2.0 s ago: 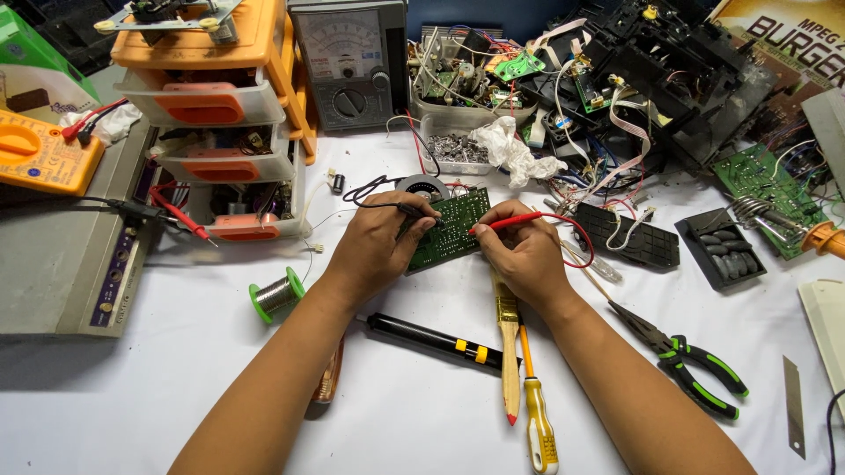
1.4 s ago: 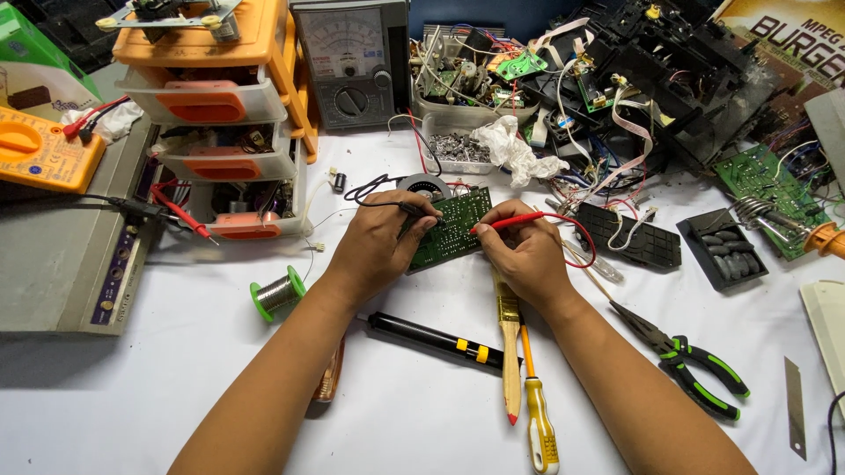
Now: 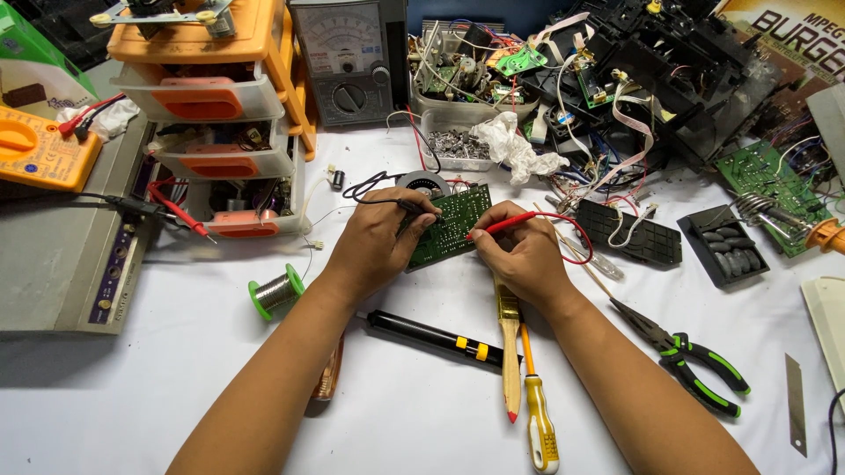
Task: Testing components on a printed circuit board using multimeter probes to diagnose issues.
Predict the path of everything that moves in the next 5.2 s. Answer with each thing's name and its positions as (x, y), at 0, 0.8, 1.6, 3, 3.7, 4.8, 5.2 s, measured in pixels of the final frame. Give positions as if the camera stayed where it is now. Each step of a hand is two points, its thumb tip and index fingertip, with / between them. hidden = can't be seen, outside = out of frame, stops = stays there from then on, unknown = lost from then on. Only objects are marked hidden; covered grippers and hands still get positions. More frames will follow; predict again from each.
right hand: (474, 235)/(474, 232) (471, 237)/(471, 232) (473, 237)/(473, 231) (472, 235)/(471, 231) (475, 226)/(476, 223) (485, 219)/(484, 218) (482, 220)/(483, 217)

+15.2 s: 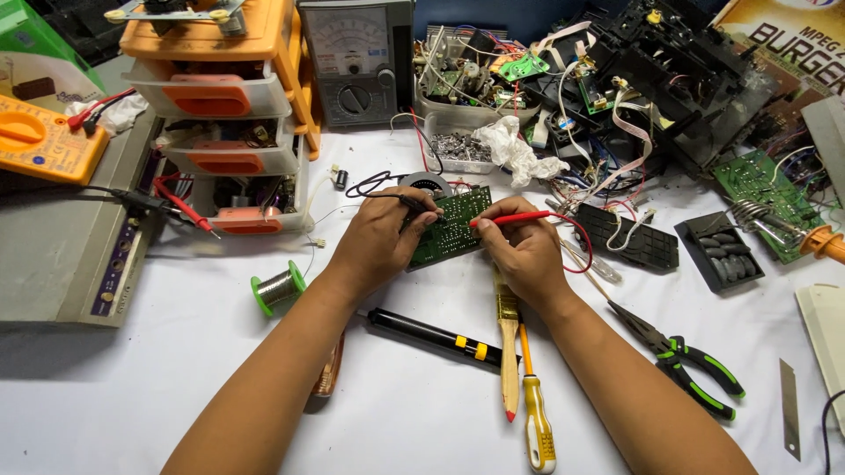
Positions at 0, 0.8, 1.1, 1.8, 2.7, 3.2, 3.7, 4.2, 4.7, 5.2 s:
right hand: (485, 221)/(485, 218) (474, 224)/(473, 220) (473, 225)/(473, 221) (472, 224)/(473, 220) (473, 226)/(472, 221) (473, 225)/(475, 221) (473, 224)/(472, 222) (473, 226)/(472, 222) stops

